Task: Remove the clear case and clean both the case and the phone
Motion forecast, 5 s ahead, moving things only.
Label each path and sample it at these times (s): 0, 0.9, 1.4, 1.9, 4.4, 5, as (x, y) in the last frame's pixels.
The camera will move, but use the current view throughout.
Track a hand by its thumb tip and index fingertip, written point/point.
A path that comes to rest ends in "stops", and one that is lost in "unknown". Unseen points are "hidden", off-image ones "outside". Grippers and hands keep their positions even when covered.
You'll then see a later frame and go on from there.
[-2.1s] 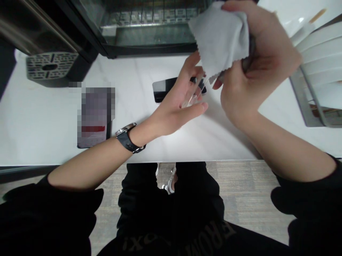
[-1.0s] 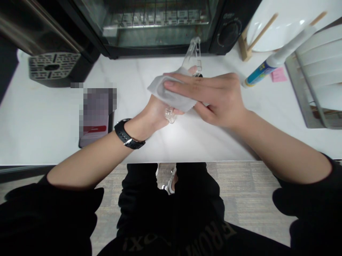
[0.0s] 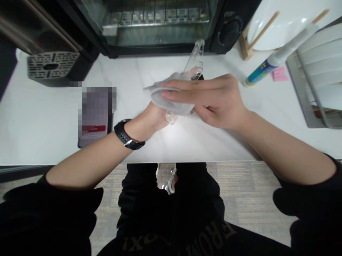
clear phone case: (188, 75) (188, 84) (188, 84) (188, 84) (189, 81) (187, 86)
light gray cleaning cloth: (170, 95) (195, 50) (164, 102) (191, 53) (170, 89) (190, 54)
left hand: (181, 78)/(200, 78) (190, 77)/(194, 87) unknown
right hand: (195, 97)/(163, 97) (213, 78)/(188, 47) (187, 108)/(161, 110) (215, 81)/(184, 49) (198, 95)/(167, 88) (213, 81)/(186, 48)

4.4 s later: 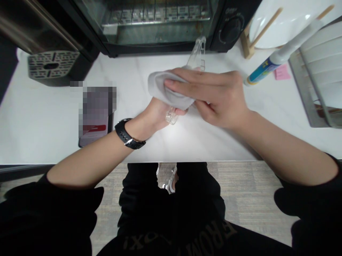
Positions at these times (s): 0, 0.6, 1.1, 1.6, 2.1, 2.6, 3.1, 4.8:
clear phone case: (189, 80) (188, 84) (187, 81) (191, 72) (187, 84) (186, 81) (188, 79) (186, 87)
light gray cleaning cloth: (170, 88) (190, 53) (171, 84) (166, 96) (188, 44) (172, 82) (168, 89) (176, 69)
left hand: (181, 87)/(187, 82) (190, 77)/(190, 87) (185, 83)/(186, 88) (177, 86)/(180, 88) (191, 77)/(189, 86) (178, 81)/(187, 84) (182, 82)/(184, 84) (185, 79)/(189, 88)
right hand: (199, 94)/(167, 87) (214, 79)/(186, 46) (201, 90)/(167, 80) (193, 97)/(166, 91) (212, 80)/(189, 37) (197, 96)/(167, 79) (198, 94)/(166, 85) (206, 89)/(173, 65)

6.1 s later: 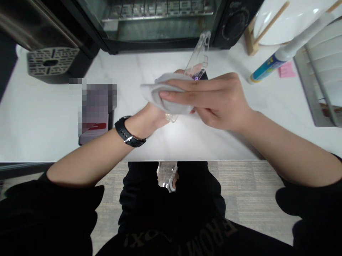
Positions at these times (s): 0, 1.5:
light gray cleaning cloth: (167, 93) (173, 78)
right hand: (198, 96)/(164, 95) (200, 92)/(167, 76)

